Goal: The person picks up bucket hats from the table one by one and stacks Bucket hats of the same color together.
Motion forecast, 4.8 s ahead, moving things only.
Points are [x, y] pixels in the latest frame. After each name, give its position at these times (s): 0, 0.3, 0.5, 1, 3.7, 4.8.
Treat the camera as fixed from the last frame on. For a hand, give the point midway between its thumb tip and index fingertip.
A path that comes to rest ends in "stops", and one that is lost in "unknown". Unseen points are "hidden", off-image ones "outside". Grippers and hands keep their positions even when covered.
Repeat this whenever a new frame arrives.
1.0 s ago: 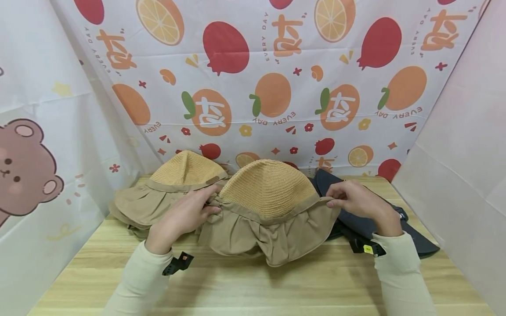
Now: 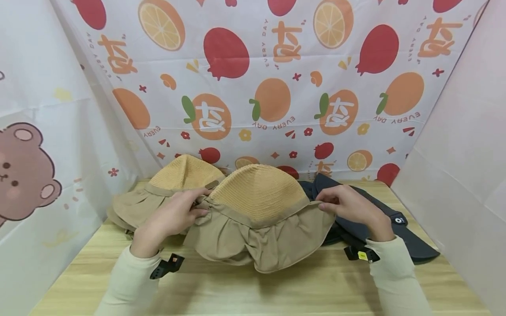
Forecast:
tan bucket hat with straw crown: [259, 216] [245, 216] [236, 213] [216, 198] [182, 185] [189, 189]
left hand: [197, 204] [183, 201] [174, 198] [151, 183] [129, 174] [175, 173]
right hand: [305, 207] [291, 207] [283, 202] [263, 186] [208, 180] [183, 191]

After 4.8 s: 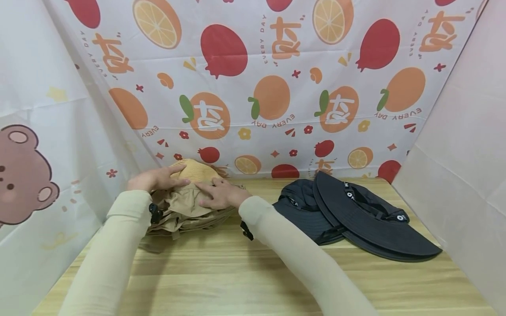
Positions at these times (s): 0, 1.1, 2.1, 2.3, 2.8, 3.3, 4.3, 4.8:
dark bucket hat with lettered band: [372, 217] [372, 217] [354, 213] [348, 213] [345, 213] [350, 208] [325, 202] [326, 176]
dark bucket hat with chin cord: [304, 209] [304, 209] [291, 213] [288, 214] [284, 214] [284, 214] [290, 222] [293, 226]
left hand: [173, 174] [252, 209] [254, 237] [249, 237] [244, 236] [246, 225] [241, 193] [235, 177]
right hand: [182, 192] [304, 194] [343, 202] [363, 212] [378, 230] [380, 205] [366, 191] [371, 169]

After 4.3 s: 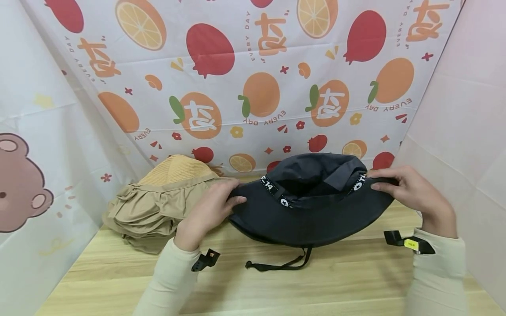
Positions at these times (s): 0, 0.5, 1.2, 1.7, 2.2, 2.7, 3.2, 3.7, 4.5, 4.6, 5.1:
dark bucket hat with lettered band: [314, 197] [313, 170] [305, 174] [296, 194] [292, 201] [288, 200] [286, 202] stops
left hand: [233, 191] [225, 175] [223, 181] [231, 194] [234, 205] [229, 203] [227, 205] [229, 206] [250, 226] stops
right hand: [357, 184] [361, 162] [353, 156] [331, 164] [316, 168] [310, 168] [306, 171] [292, 184] [285, 202] [285, 203] unknown

